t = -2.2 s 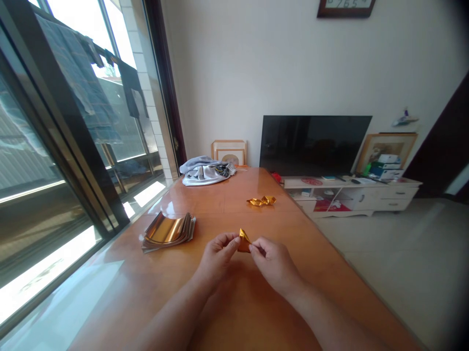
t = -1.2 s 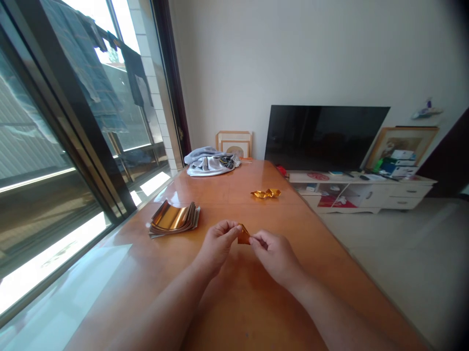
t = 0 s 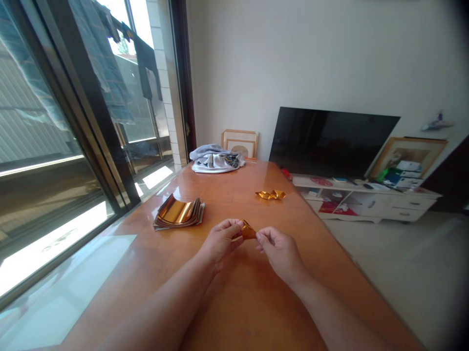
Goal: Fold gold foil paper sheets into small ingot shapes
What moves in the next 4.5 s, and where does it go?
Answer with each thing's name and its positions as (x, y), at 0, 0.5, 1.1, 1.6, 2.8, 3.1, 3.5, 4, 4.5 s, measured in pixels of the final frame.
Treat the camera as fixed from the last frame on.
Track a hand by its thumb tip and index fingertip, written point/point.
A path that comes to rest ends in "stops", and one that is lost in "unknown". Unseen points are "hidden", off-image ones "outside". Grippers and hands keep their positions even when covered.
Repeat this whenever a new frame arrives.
left hand: (244, 223)/(241, 227) (249, 226)/(246, 232) (247, 229)/(248, 229) (245, 229)/(244, 224) (246, 239)/(252, 226) (246, 240)/(253, 228) (245, 241)/(251, 225) (243, 243)/(254, 227) (244, 242)/(255, 229)
right hand: (260, 234)/(258, 241) (256, 239)/(254, 236) (262, 232)/(257, 228) (257, 233)/(256, 226) (261, 239)/(253, 226) (261, 240)/(253, 226) (261, 239)/(254, 229) (261, 239)/(257, 231) (259, 239)/(254, 234)

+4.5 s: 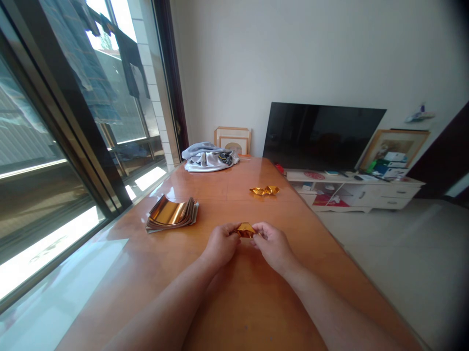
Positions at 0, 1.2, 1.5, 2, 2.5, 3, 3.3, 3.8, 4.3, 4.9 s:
left hand: (238, 240)/(249, 226) (238, 238)/(238, 235) (237, 237)/(236, 234) (238, 238)/(238, 235) (237, 237)/(237, 234) (239, 239)/(240, 236) (238, 236)/(240, 234) (236, 225)/(241, 227) (249, 238)/(250, 226) (254, 237)/(252, 230)
right hand: (254, 236)/(249, 231) (252, 235)/(250, 235) (252, 235)/(250, 235) (253, 235)/(250, 235) (256, 234)/(252, 234) (253, 235)/(249, 235) (255, 234)/(251, 234) (259, 228)/(259, 237) (260, 223)/(257, 234) (259, 223)/(256, 235)

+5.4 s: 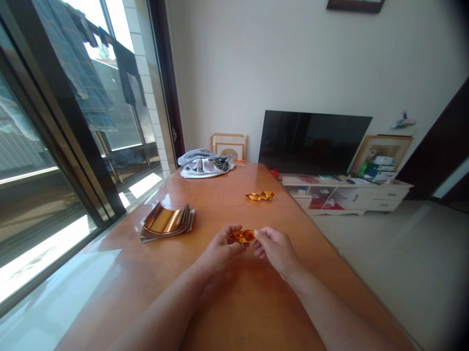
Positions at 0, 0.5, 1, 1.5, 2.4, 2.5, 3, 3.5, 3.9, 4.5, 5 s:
left hand: (249, 245)/(243, 229) (240, 239)/(240, 239) (241, 238)/(241, 234) (239, 241)/(241, 237) (239, 244)/(237, 240) (239, 244)/(237, 240) (239, 241)/(237, 239) (237, 242)/(235, 234) (238, 247)/(246, 229) (236, 245)/(245, 232) (236, 244)/(240, 240)
right hand: (256, 230)/(255, 242) (257, 230)/(254, 235) (254, 233)/(251, 226) (253, 235)/(250, 230) (252, 236)/(254, 237) (252, 236)/(254, 237) (252, 236)/(253, 238) (252, 238)/(250, 233) (251, 242)/(245, 229) (252, 241)/(246, 232) (253, 237)/(255, 239)

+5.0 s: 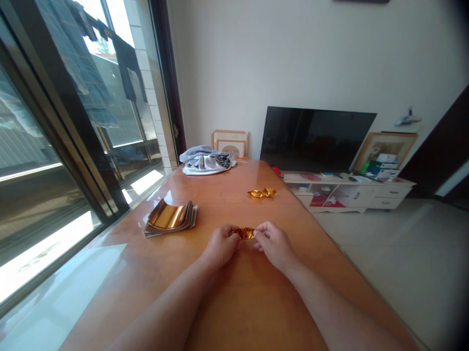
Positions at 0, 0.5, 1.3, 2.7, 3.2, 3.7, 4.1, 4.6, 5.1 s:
folded gold foil ingot: (245, 234) (240, 231) (238, 230) (238, 231) (240, 230) (263, 192) (279, 184) (268, 188) (267, 189)
left hand: (238, 239)/(242, 235) (236, 235)/(237, 236) (233, 230)/(238, 236) (232, 231)/(237, 225) (233, 227)/(235, 219) (231, 227)/(230, 222) (231, 227)/(231, 226) stops
right hand: (256, 232)/(257, 235) (260, 228)/(260, 233) (243, 241)/(239, 236) (252, 231)/(253, 231) (254, 232)/(255, 234) (275, 197)/(275, 200) (287, 187)/(287, 190) (276, 189)/(276, 192) (283, 189)/(281, 190)

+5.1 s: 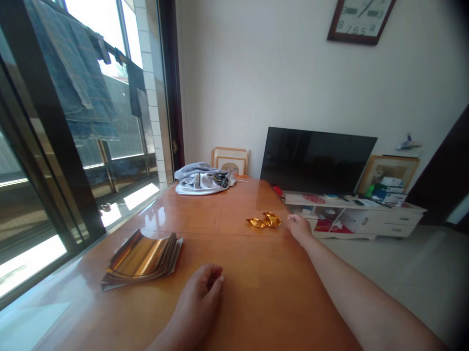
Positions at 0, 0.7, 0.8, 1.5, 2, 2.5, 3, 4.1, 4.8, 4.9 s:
gold foil sheet with white back: (141, 255) (141, 255) (141, 255) (128, 257) (143, 250) (142, 247) (143, 245) (142, 238) (237, 287) (236, 288)
left hand: (223, 277)/(224, 276) (222, 282)/(223, 277) (222, 283)/(223, 277) (153, 252)/(159, 254) (155, 259)/(157, 271) (155, 257)/(151, 266) (151, 255)/(148, 262) (151, 250)/(149, 250) (225, 287)/(216, 286) (224, 286)/(216, 285)
right hand: (289, 219)/(286, 218) (290, 258)/(291, 274) (289, 264)/(290, 282) (276, 285)/(277, 304) (274, 288)/(277, 307) (275, 288)/(276, 307) (275, 289)/(277, 308) (276, 290)/(277, 307) (275, 294)/(267, 269) (276, 300)/(262, 281)

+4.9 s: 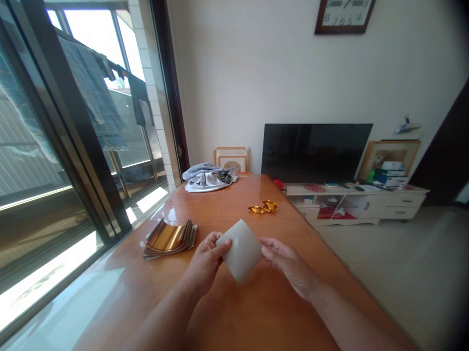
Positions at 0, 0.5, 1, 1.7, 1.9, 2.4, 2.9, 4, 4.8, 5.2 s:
gold foil sheet with white back: (240, 251) (247, 259) (256, 260) (256, 259) (255, 258) (251, 261) (249, 261) (253, 263) stops
left hand: (230, 241)/(225, 245) (232, 247)/(228, 244) (262, 296)/(254, 269) (250, 278)/(249, 283) (250, 276)/(248, 283) (248, 279)/(249, 285) (249, 276)/(250, 272) (242, 284)/(246, 291) (243, 288)/(244, 297) (243, 285)/(244, 295)
right hand: (266, 247)/(258, 243) (263, 258)/(264, 264) (270, 257)/(266, 252) (271, 247)/(268, 247) (266, 256)/(266, 260) (266, 259)/(269, 270) (268, 255)/(268, 267) (273, 287)/(268, 283) (271, 285)/(274, 293) (271, 282)/(274, 289)

